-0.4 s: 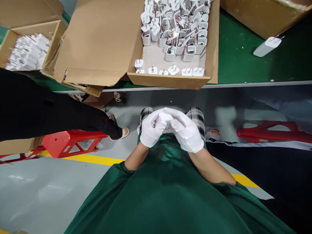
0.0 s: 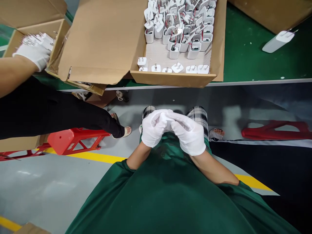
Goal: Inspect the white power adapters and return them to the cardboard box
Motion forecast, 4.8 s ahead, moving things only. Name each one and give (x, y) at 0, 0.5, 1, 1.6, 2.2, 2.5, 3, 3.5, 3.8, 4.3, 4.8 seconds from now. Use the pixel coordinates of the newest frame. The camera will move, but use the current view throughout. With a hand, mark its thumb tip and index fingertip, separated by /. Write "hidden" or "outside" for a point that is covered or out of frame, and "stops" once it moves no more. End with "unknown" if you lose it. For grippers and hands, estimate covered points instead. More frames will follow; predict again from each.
white power adapter: (167, 118) (167, 116) (166, 123) (170, 149) (170, 146) (171, 146) (172, 146) (172, 141) (170, 142) (180, 86) (147, 60)
left hand: (165, 120)/(170, 113) (164, 108)/(166, 110) (165, 117)/(169, 121) (170, 142)/(170, 148) (172, 138)/(173, 146) (173, 139)/(175, 145) (173, 139)/(170, 147) (166, 134)/(171, 145) (172, 140)/(170, 142) (158, 127)/(164, 131) unknown
right hand: (170, 123)/(165, 116) (167, 120)/(164, 106) (166, 126)/(160, 117) (169, 149)/(162, 142) (169, 143)/(162, 142) (168, 151)/(163, 140) (168, 150)/(164, 142) (170, 143)/(167, 138) (170, 147)/(167, 134) (172, 94)/(173, 82) (143, 63)/(147, 58)

